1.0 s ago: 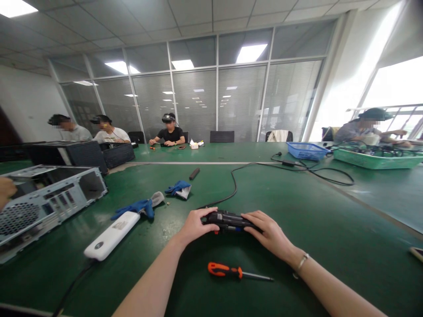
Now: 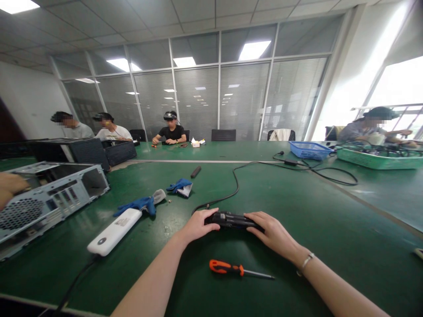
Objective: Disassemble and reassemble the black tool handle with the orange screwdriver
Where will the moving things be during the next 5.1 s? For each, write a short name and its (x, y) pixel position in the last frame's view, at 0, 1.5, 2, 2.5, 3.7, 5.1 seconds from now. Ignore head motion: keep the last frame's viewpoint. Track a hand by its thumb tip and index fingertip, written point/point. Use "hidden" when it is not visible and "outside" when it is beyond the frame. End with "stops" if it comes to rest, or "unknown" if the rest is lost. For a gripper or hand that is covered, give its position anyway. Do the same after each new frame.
orange-handled screwdriver: (240, 270) (240, 270) (240, 270) (241, 270) (250, 229) (242, 226)
black corded power tool body: (240, 225) (240, 226) (240, 227) (245, 228) (251, 227) (254, 226)
left hand: (220, 229)/(221, 209) (217, 232)/(220, 216) (219, 232)/(223, 216) (221, 233)/(222, 215) (223, 227)/(228, 215) (225, 229)/(229, 218)
right hand: (251, 228)/(243, 216) (247, 229)/(239, 218) (246, 229)/(239, 219) (230, 279)/(226, 261) (240, 232)/(238, 221) (238, 231)/(231, 219)

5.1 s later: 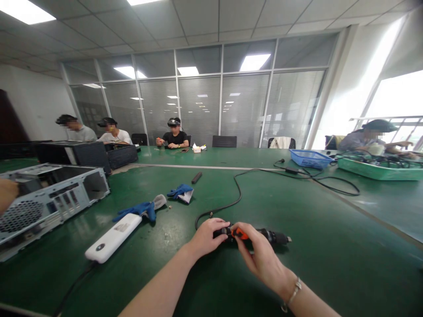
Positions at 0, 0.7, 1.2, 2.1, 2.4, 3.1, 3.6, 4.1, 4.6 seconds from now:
orange-handled screwdriver: (245, 235) (242, 233) (242, 231) (239, 236) (241, 234) (251, 222) (247, 223) (236, 206) (240, 210)
black corded power tool body: (256, 235) (260, 236) (259, 235) (260, 235) (260, 235) (251, 242) (251, 242) (246, 239) (247, 241)
left hand: (226, 238)/(231, 226) (226, 241)/(232, 227) (226, 240)/(231, 227) (226, 238)/(230, 231) (225, 239)/(230, 231) (229, 245)/(232, 234) stops
right hand: (241, 241)/(234, 227) (243, 237)/(236, 223) (243, 240)/(237, 222) (239, 241)/(234, 226) (242, 240)/(236, 226) (254, 228)/(262, 209) (249, 228)/(253, 208) (236, 210)/(237, 192) (237, 215)/(240, 196)

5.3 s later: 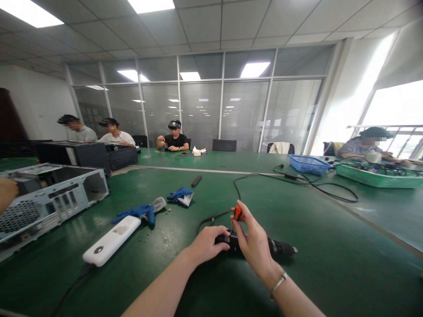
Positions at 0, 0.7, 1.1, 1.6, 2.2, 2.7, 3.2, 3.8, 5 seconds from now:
orange-handled screwdriver: (237, 217) (235, 221) (236, 220) (236, 221) (238, 222) (232, 226) (230, 226) (225, 226) (224, 229)
black tool handle cover: (240, 241) (241, 241) (242, 242) (241, 240) (243, 240) (246, 243) (246, 243) (251, 242) (252, 243)
black corded power tool body: (250, 246) (250, 246) (250, 246) (249, 245) (251, 245) (266, 248) (265, 248) (261, 247) (261, 247)
left hand: (229, 250)/(230, 242) (228, 250)/(231, 239) (225, 246)/(230, 236) (218, 242)/(224, 233) (216, 237)/(219, 237) (223, 240)/(226, 242) stops
right hand: (238, 223)/(238, 203) (235, 225)/(234, 208) (234, 224)/(234, 205) (235, 226)/(234, 207) (239, 229)/(242, 213) (234, 232)/(236, 216) (232, 233)/(231, 216) (228, 233)/(224, 214) (228, 236)/(221, 218)

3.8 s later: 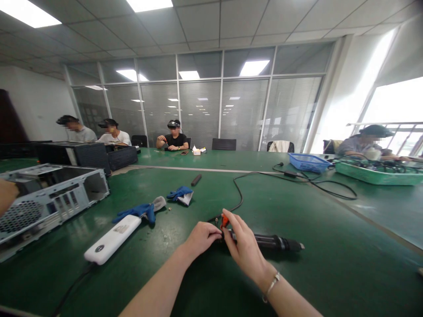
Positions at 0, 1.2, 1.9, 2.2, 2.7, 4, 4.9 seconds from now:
orange-handled screwdriver: (224, 224) (223, 227) (225, 228) (225, 228) (224, 228) (223, 232) (252, 280)
right hand: (228, 231)/(223, 212) (228, 233)/(220, 216) (227, 232)/(221, 218) (226, 233)/(222, 218) (226, 234)/(221, 218) (225, 242)/(221, 221) (246, 288)/(232, 265)

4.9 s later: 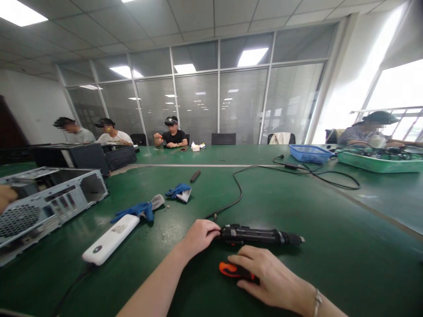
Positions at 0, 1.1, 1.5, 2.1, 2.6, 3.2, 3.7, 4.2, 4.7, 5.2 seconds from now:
black tool handle cover: (249, 234) (268, 216) (328, 211) (339, 213) (334, 205) (304, 213) (251, 219) (236, 241) stops
black corded power tool body: (259, 239) (275, 222) (337, 220) (349, 223) (344, 220) (356, 228) stops
left hand: (219, 234)/(223, 233) (218, 232)/(221, 225) (218, 233)/(221, 228) (218, 234)/(222, 232) (218, 234)/(222, 233) (218, 234)/(222, 234) (219, 233)/(222, 219) (220, 250)/(220, 231) (220, 251)/(220, 230) (220, 255)/(220, 231)
right hand: (243, 285)/(229, 262) (286, 226)/(284, 218) (336, 225)/(345, 226) (348, 226)/(360, 235) (344, 217)/(355, 221) (315, 223)/(321, 223) (265, 228)/(264, 221) (250, 249)/(245, 240) (313, 218)/(325, 213) (356, 232)/(362, 237)

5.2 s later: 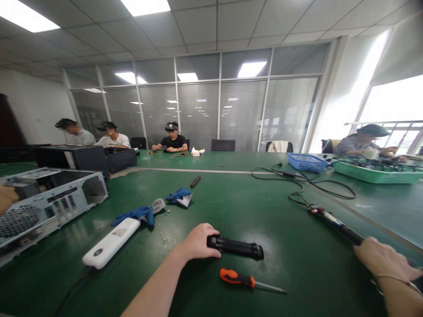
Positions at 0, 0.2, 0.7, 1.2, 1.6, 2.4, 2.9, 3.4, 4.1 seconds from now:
black tool handle cover: (235, 247) (235, 247) (236, 248) (236, 246) (234, 231) (232, 226) stops
black corded power tool body: (352, 236) (330, 228) (248, 224) (239, 229) (240, 236) stops
left hand: (221, 260)/(221, 236) (221, 260)/(222, 237) (222, 261)/(222, 238) (222, 259)/(223, 234) (220, 241)/(222, 221) (213, 234)/(212, 216) (216, 236)/(215, 217) (215, 235)/(214, 216) (216, 233)/(216, 214)
right hand: (353, 241)/(359, 245) (336, 236)/(340, 241) (261, 232)/(254, 221) (251, 234)/(244, 224) (249, 243)/(241, 226) (248, 235)/(242, 223) (252, 237)/(245, 225) stops

